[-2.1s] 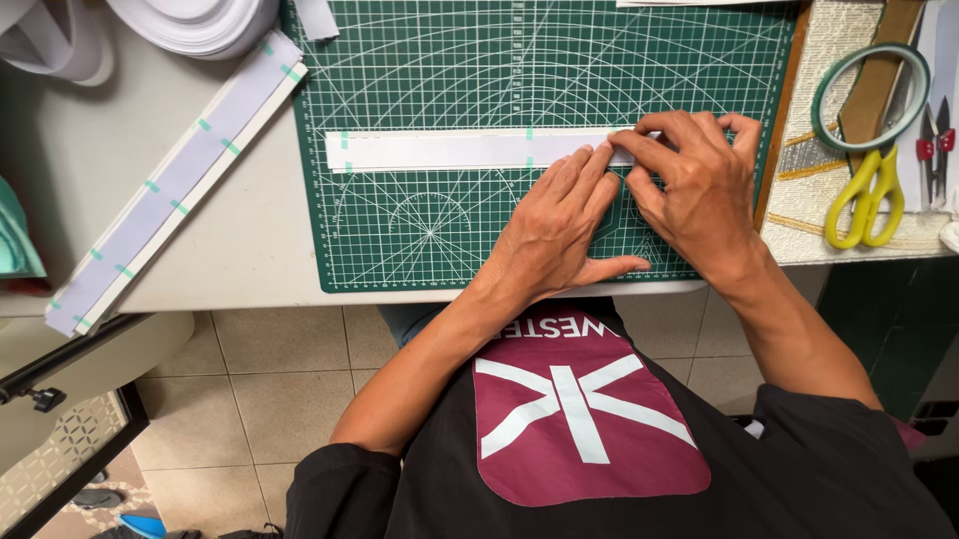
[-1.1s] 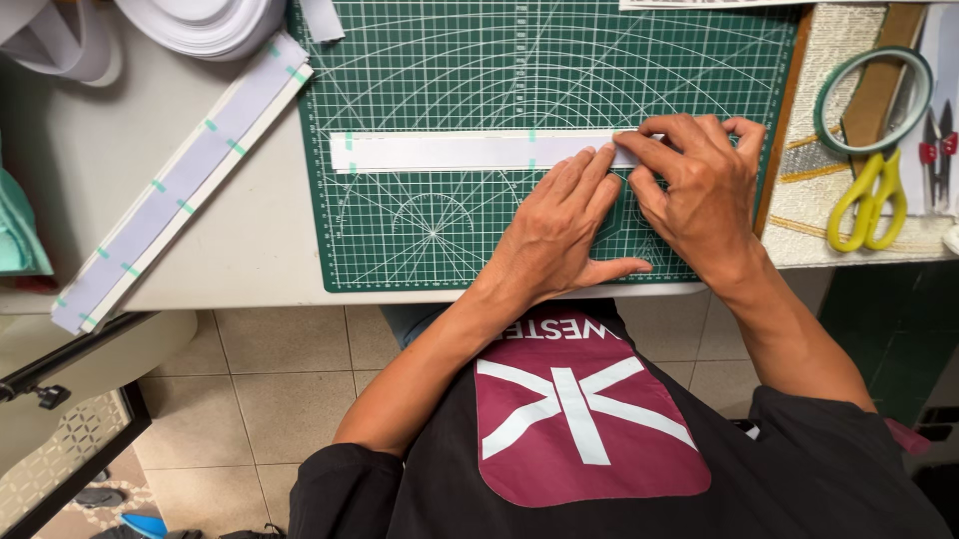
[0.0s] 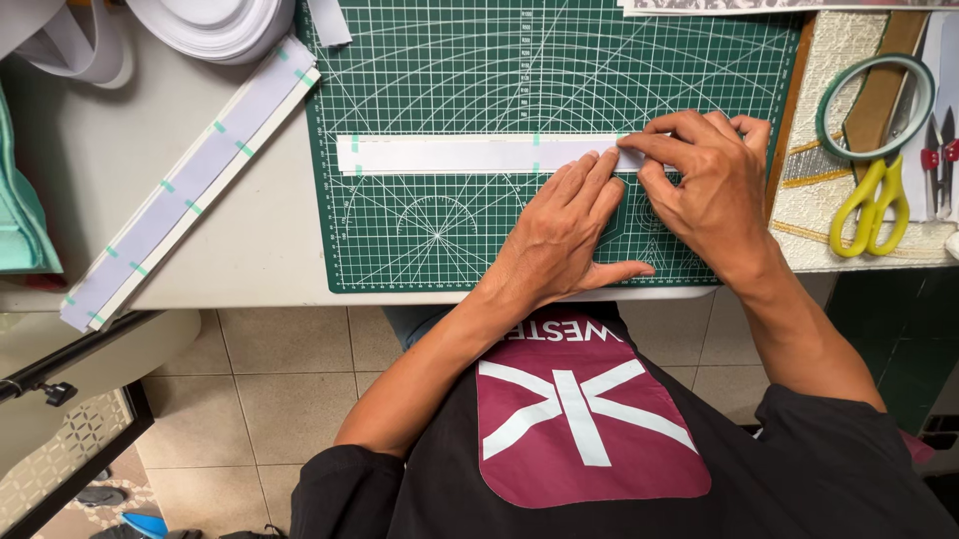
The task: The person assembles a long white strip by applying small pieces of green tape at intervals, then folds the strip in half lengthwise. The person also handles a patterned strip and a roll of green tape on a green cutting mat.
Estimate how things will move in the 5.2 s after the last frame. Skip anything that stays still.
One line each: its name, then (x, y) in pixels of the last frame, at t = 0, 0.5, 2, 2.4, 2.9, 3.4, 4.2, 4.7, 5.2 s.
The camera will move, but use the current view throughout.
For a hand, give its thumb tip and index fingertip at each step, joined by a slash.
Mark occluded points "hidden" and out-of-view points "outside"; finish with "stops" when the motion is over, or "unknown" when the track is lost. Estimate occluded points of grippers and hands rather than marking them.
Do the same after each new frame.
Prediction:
left hand: (655, 271)/(608, 186) (660, 275)/(613, 184) (612, 251)/(601, 168) (567, 190)/(559, 147) (599, 207)/(593, 202) (574, 218)/(595, 195) (577, 211)/(603, 183) stops
right hand: (645, 155)/(633, 150) (644, 151)/(630, 149) (621, 182)/(646, 154) (634, 182)/(675, 160) (621, 200)/(655, 173) (619, 154)/(631, 129) (614, 148)/(622, 123) stops

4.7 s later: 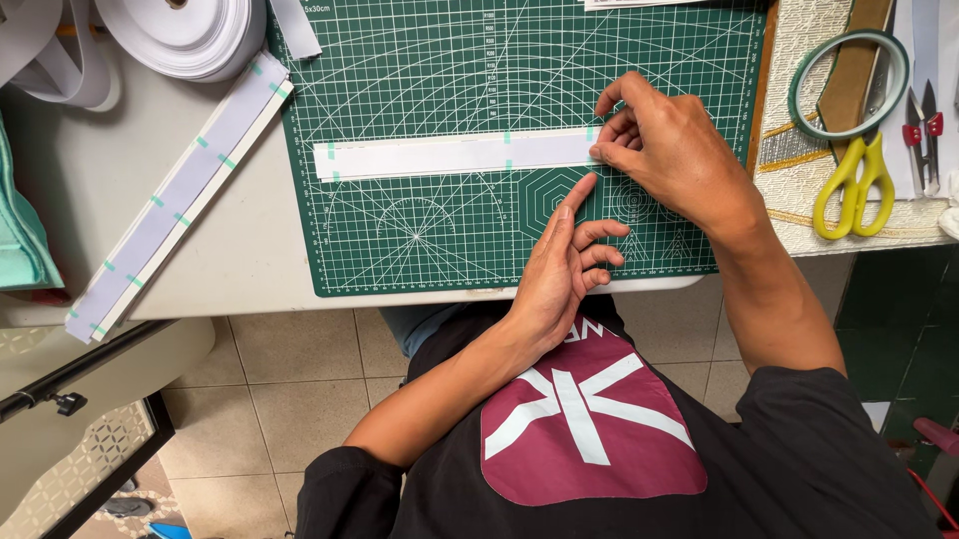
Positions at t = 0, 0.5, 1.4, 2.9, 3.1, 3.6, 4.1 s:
left hand: (563, 207)/(592, 179) (564, 206)/(594, 178) (575, 149)/(576, 142) stops
right hand: (594, 142)/(603, 113) (592, 145)/(601, 117) (588, 147)/(606, 117) (599, 157)/(607, 148) (600, 157)/(607, 145) (624, 169)/(606, 148) (624, 181)/(601, 158)

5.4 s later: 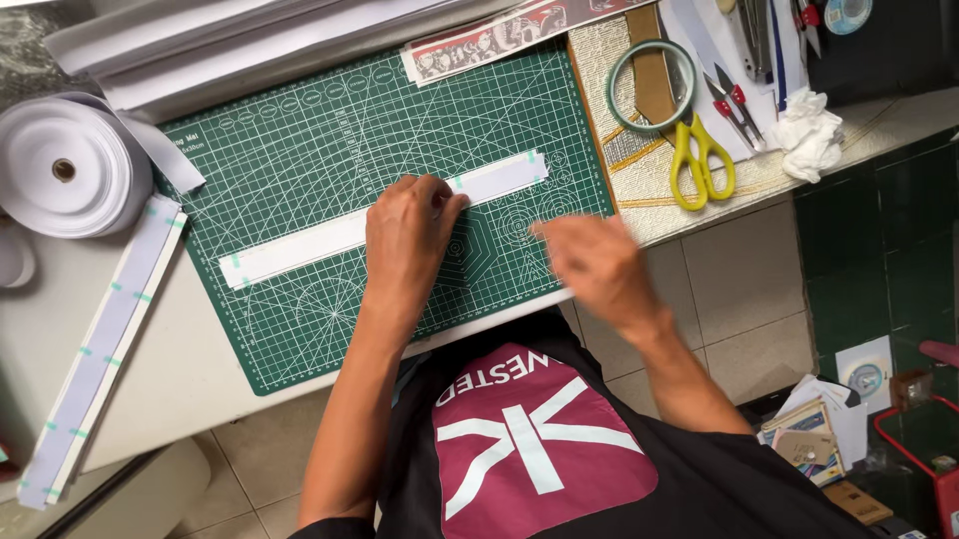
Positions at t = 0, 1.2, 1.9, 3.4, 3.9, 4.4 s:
green tape roll: (652, 85) (446, 212) (462, 221) (475, 360) (453, 337) (448, 306)
red-handled thread snips: (731, 103) (731, 103) (731, 103) (731, 103) (739, 96) (706, 132)
left hand: (463, 198)/(446, 200) (495, 256)/(412, 170) (495, 263)/(446, 189) (501, 378)/(485, 276) (476, 358)/(451, 249) (459, 333)/(430, 218)
right hand: (552, 249)/(540, 239) (515, 240)/(500, 205) (481, 241)/(479, 214) (486, 286)/(476, 277) (733, 119)/(754, 88) (710, 139)/(700, 121)

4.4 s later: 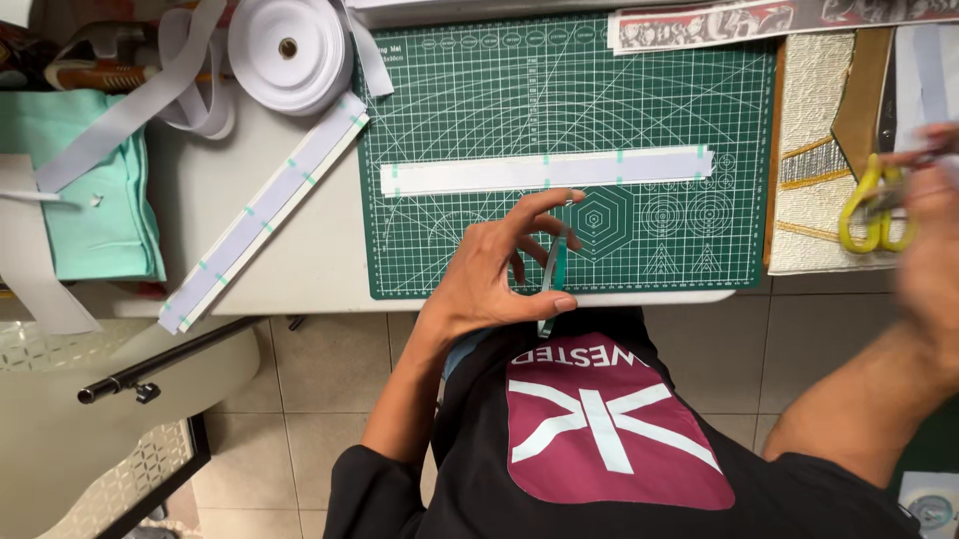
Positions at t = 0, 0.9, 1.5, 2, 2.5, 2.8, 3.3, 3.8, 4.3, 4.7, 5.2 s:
green tape roll: (554, 281) (546, 289) (548, 290) (547, 291) (548, 291) (547, 284) (543, 251) (552, 261) (552, 281) (579, 323) (570, 317)
red-handled thread snips: (899, 183) (571, 237) (571, 238) (570, 241) (570, 242) (593, 237) (613, 209) (618, 213) (613, 205) (639, 256) (625, 248)
left hand: (572, 306)/(574, 190) (558, 328)/(567, 203) (559, 329)/(570, 207) (561, 328)/(567, 207) (561, 330)/(569, 208) (562, 327)/(562, 198) (579, 292)/(546, 188) (583, 309)/(557, 211) (577, 311)/(558, 212) (603, 362)/(583, 266) (583, 359)/(576, 248)
right hand: (889, 194)/(879, 174) (595, 236)/(571, 242) (592, 237)/(567, 246) (587, 242)/(571, 248) (588, 240)/(572, 252) (604, 230)/(582, 236) (570, 233)/(561, 208) (573, 226)/(572, 217) (571, 220)/(572, 213) (596, 270)/(596, 260) (643, 231)/(599, 246)

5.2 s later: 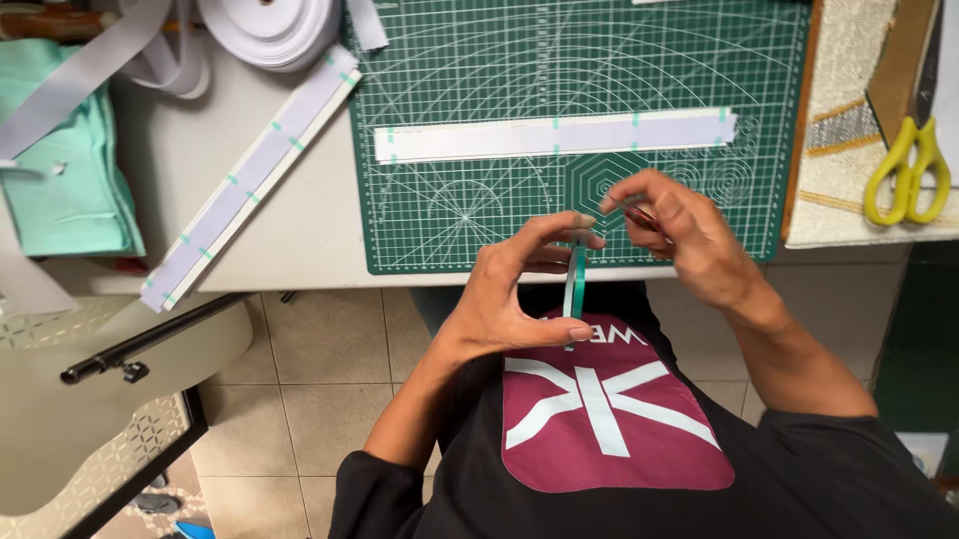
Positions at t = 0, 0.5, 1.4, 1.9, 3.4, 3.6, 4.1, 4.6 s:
green tape roll: (575, 290) (566, 282) (566, 282) (563, 278) (869, 96) stops
red-handled thread snips: (643, 219) (591, 232) (584, 233) (602, 226) hidden hidden hidden hidden
left hand: (591, 334)/(585, 218) (583, 327)/(572, 210) (583, 330)/(574, 211) (581, 325)/(569, 202) (532, 236)/(492, 180) (544, 240)/(504, 178) (543, 239)/(524, 193) (518, 211)/(491, 168)
right hand: (656, 200)/(607, 216) (602, 224)/(599, 240) (594, 230)/(595, 249) (616, 221)/(600, 233) unknown

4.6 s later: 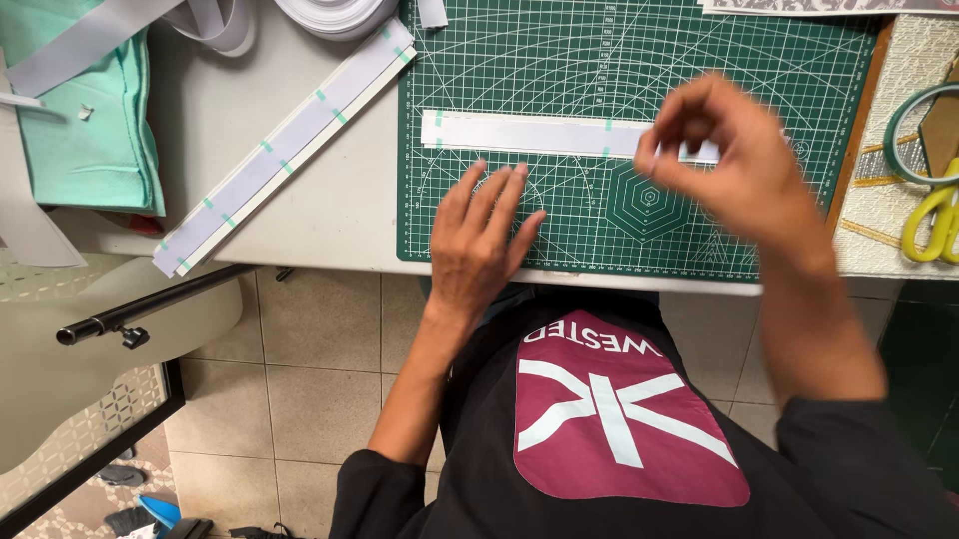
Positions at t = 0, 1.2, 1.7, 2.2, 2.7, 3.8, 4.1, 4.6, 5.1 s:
left hand: (544, 212)/(525, 166) (579, 220)/(536, 155) (582, 229)/(538, 171) (583, 232)/(538, 177) (586, 232)/(536, 170) (596, 237)/(539, 173) stops
right hand: (639, 162)/(656, 129) (521, 134)/(518, 103) (519, 137)/(513, 103) (523, 140)/(514, 104) (526, 138)/(520, 102) (534, 134)/(549, 93) (532, 135)/(544, 85) stops

